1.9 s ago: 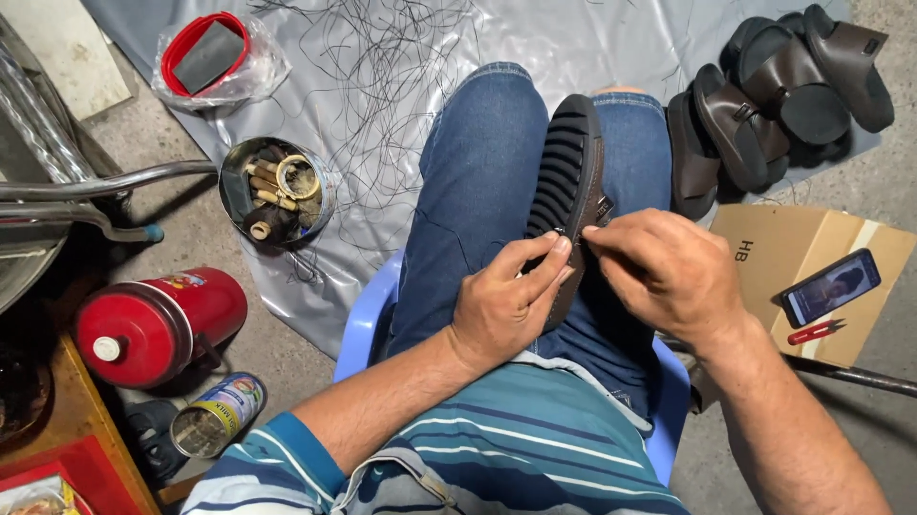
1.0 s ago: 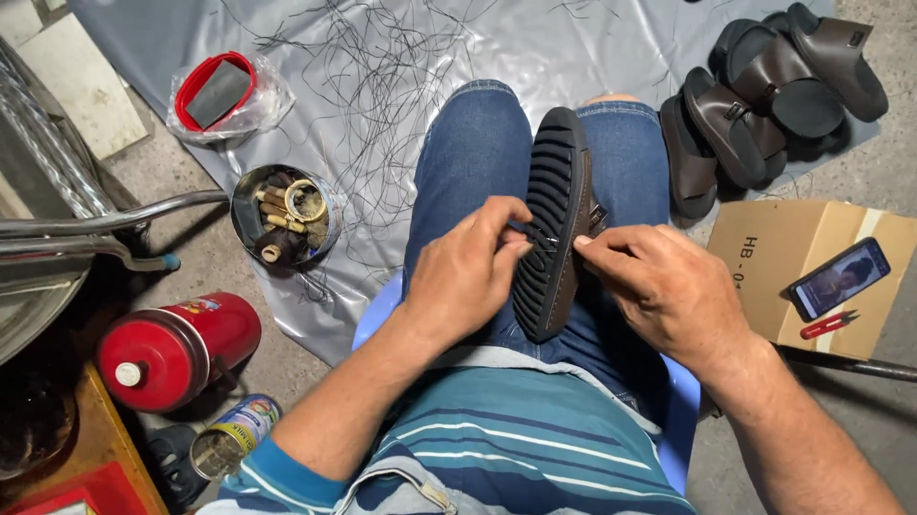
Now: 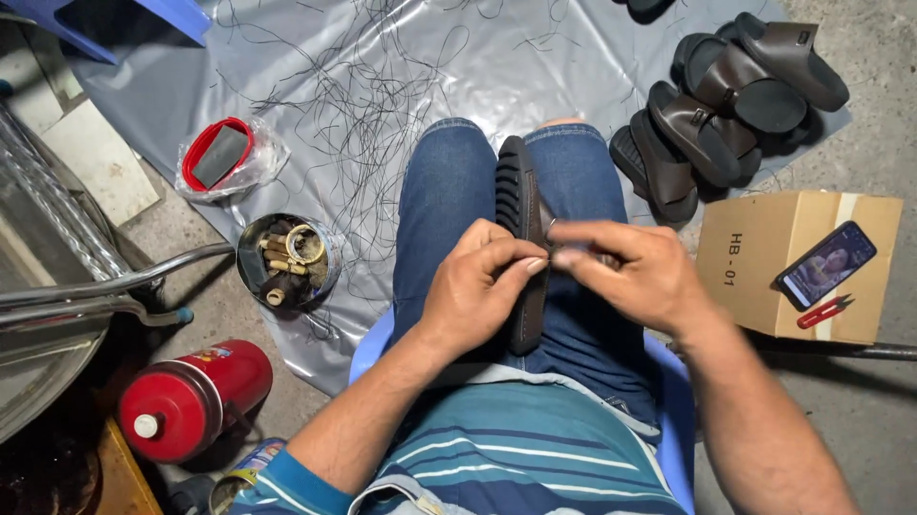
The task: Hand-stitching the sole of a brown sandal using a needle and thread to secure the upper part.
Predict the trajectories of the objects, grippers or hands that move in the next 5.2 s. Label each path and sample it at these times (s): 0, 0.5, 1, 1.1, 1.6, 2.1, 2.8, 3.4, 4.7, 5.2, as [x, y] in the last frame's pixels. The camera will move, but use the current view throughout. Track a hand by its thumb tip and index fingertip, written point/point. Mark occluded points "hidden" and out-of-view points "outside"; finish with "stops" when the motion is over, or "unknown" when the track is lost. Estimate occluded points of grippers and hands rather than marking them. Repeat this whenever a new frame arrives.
brown sandal with black ribbed sole: [521, 236] [521, 240] [520, 242] [517, 244] [519, 237] [517, 244] [518, 235] [519, 218] [521, 229] [526, 230]
stitching awl needle: [562, 250] [563, 286] [562, 266] [559, 256] [569, 252] [544, 249] [544, 248] [536, 238] [607, 240] [574, 251]
black stitching thread: [552, 236] [537, 289] [549, 268] [543, 261] [543, 244] [430, 259] [416, 291] [422, 284] [573, 245] [551, 243]
left hand: [537, 260]/[545, 252] [517, 298]/[525, 289] [481, 285]/[493, 260] [491, 304]/[509, 298] [493, 281]/[518, 250] [361, 233]/[351, 204] [523, 278]/[519, 256] [527, 273]/[519, 245] [512, 254]/[538, 223] [538, 248]/[547, 237]
right hand: [565, 264]/[554, 234] [551, 296]/[552, 291] [563, 270]/[555, 258] [553, 252]/[546, 248] [546, 240]/[541, 241] [590, 267]/[544, 243] [582, 273]/[545, 241] [545, 241]/[544, 236] [656, 274]/[602, 227] [567, 260]/[553, 246]

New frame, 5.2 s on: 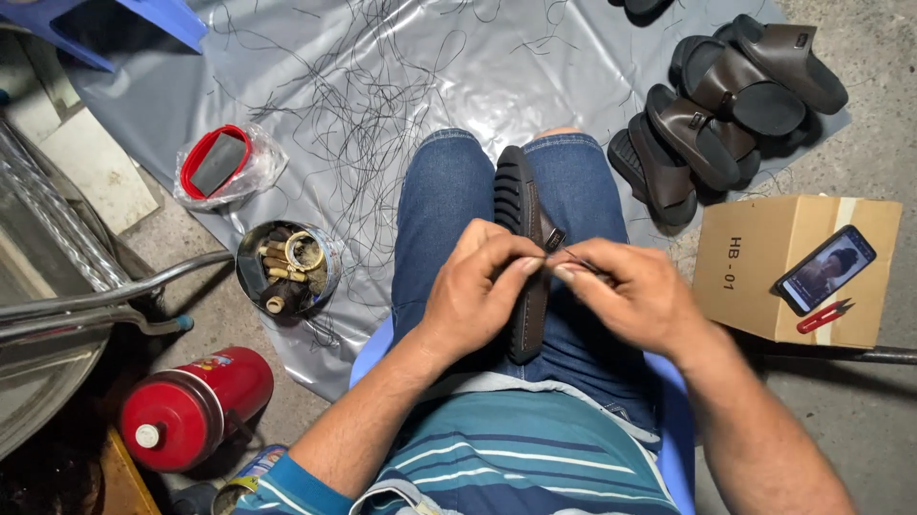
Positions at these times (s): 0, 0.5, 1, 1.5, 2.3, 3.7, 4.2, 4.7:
stitching awl needle: [570, 265] [557, 270] [559, 287] [707, 225] [579, 266] [604, 262] [582, 286] [596, 238]
black stitching thread: [547, 257] [534, 263] [536, 286] [614, 235] [544, 258] [567, 258] hidden hidden
left hand: [534, 262]/[543, 252] [519, 266]/[521, 259] [513, 293]/[519, 288] [488, 292]/[493, 250] [516, 303]/[509, 250] unknown
right hand: [564, 274]/[549, 260] [548, 272]/[533, 257] [548, 289]/[547, 279] [684, 210]/[692, 173] [555, 264]/[551, 258] [580, 247]/[593, 256] [554, 291]/[552, 285] [611, 256]/[582, 229]

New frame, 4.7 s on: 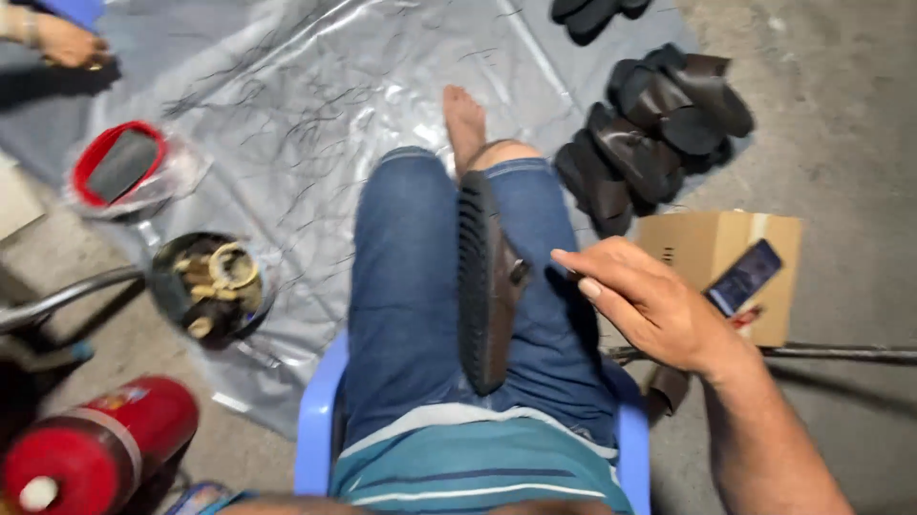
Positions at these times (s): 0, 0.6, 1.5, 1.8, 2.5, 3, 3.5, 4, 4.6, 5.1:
stitching awl needle: [573, 273] [506, 297] [507, 298] [514, 297] [519, 304] [568, 297] [539, 307] [566, 317] [537, 301] [525, 291]
black stitching thread: hidden hidden [376, 353] [384, 347] [481, 304] [548, 309] [521, 301] [518, 332] [524, 305] [510, 287]
right hand: [589, 292]/[559, 263] [549, 313]/[505, 291] [539, 308]/[509, 294] [522, 305]/[513, 297] [531, 324]/[516, 298] [613, 334]/[574, 283] [528, 329]/[518, 307] [554, 319]/[545, 318] [535, 299]/[528, 292] [516, 285]/[516, 282]

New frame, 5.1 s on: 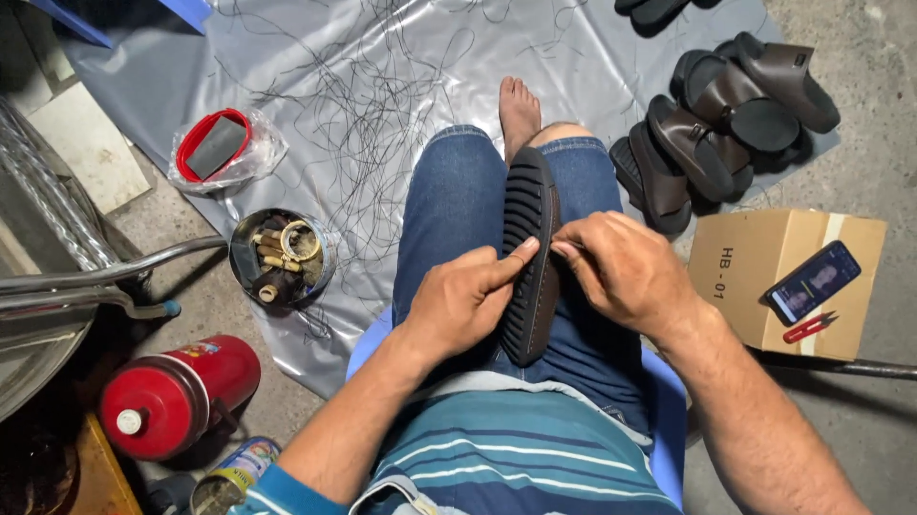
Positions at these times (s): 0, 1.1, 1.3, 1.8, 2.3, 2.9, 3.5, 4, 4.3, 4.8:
stitching awl needle: [565, 249] [555, 256] [557, 257] [556, 260] [561, 254] [557, 254] [605, 247] [571, 266] [797, 194] [571, 247]
black stitching thread: [550, 246] [429, 288] [430, 288] [425, 300] [520, 268] [527, 251] [587, 255] [554, 265] [635, 247] [562, 251]
left hand: [516, 280]/[533, 254] [536, 285]/[524, 256] [537, 286]/[528, 258] [538, 290]/[535, 265] [502, 285]/[507, 271] [517, 264]/[529, 230] [563, 265]/[572, 248] [536, 288]/[547, 276] [526, 298]/[534, 278] [513, 369]/[534, 375]
right hand: [556, 243]/[556, 240] [603, 272]/[555, 246] [603, 272]/[556, 247] [592, 265]/[558, 250] [573, 271]/[562, 250] [569, 276]/[556, 249] [648, 290]/[607, 231] [566, 276]/[571, 268] [737, 184]/[739, 172] [564, 248]/[564, 241]

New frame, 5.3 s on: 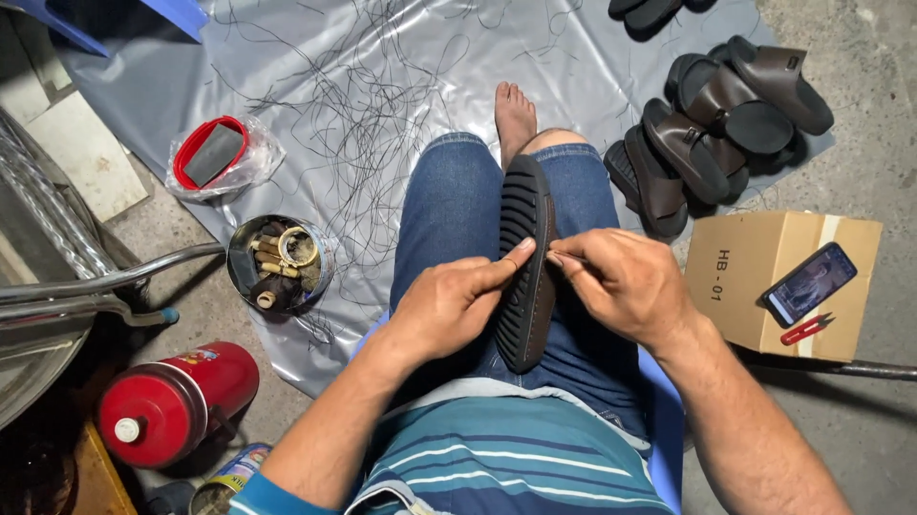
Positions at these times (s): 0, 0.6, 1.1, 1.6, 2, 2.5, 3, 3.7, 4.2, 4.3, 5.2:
brown sandal with black ribbed sole: [527, 263] [524, 262] [525, 257] [520, 247] [516, 247] [518, 243] [524, 260] [541, 267] [536, 259] [533, 255] [527, 243]
stitching awl needle: [562, 256] [551, 252] [553, 253] [545, 255] [541, 253] [544, 250] [604, 242] [588, 269] [767, 187] [662, 243] [599, 243]
black stitching thread: [547, 255] [462, 267] [429, 280] [413, 287] [510, 256] [523, 250] [575, 254] [556, 264] [581, 277] [582, 268] [558, 241]
left hand: [506, 283]/[528, 250] [503, 281]/[495, 239] [530, 282]/[525, 255] [527, 287]/[525, 261] [516, 289]/[516, 262] [510, 276]/[523, 261] [503, 278]/[552, 235] [539, 275]/[545, 263] [507, 301]/[522, 267] [499, 289]/[509, 253] [475, 260]/[499, 239]
right hand: [557, 252]/[553, 249] [601, 271]/[552, 243] [599, 268]/[551, 241] [580, 262]/[545, 245] [555, 262]/[547, 249] [558, 275]/[544, 245] [638, 286]/[587, 240] [576, 258]/[568, 265] [705, 183]/[698, 160] [630, 239]/[631, 191] [582, 257]/[564, 230]

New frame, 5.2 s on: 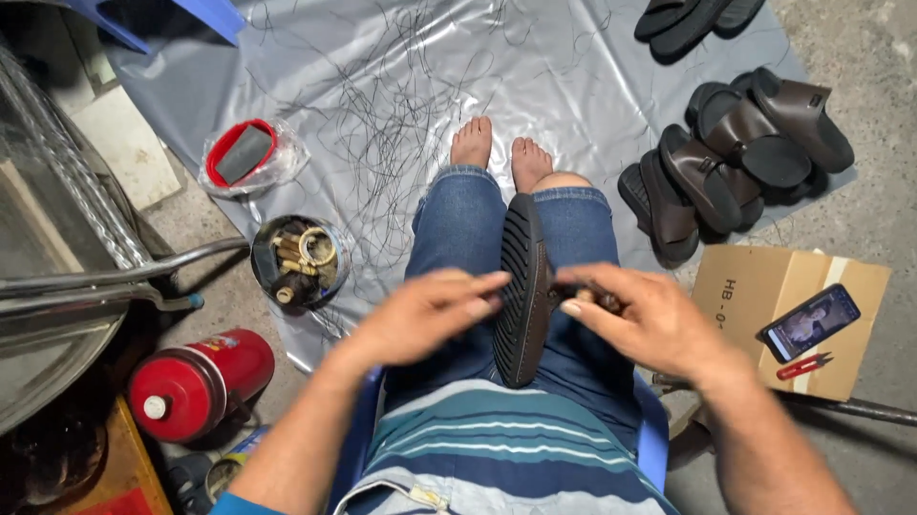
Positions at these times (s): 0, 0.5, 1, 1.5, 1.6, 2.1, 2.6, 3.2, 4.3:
stitching awl needle: [590, 295] [549, 288] [546, 288] [542, 282] [540, 282] [541, 286] [610, 268] [583, 308] [575, 282]
black stitching thread: [553, 290] [539, 288] [525, 285] [512, 282] [515, 283] [522, 286] [580, 278] hidden [562, 299]
left hand: [476, 302]/[500, 282] [527, 320]/[517, 286] [524, 312]/[524, 295] [527, 311]/[531, 293] [513, 310]/[521, 295] [505, 303]/[515, 291] [522, 313]/[546, 265] [528, 286]/[534, 285] [499, 322]/[508, 316]
right hand: [573, 307]/[560, 279] [590, 302]/[547, 281] [586, 303]/[546, 287] [550, 292]/[541, 282] [550, 293]/[542, 283] [545, 293]/[541, 285] [658, 304]/[610, 258] [560, 299]/[562, 310] [564, 278]/[554, 275]

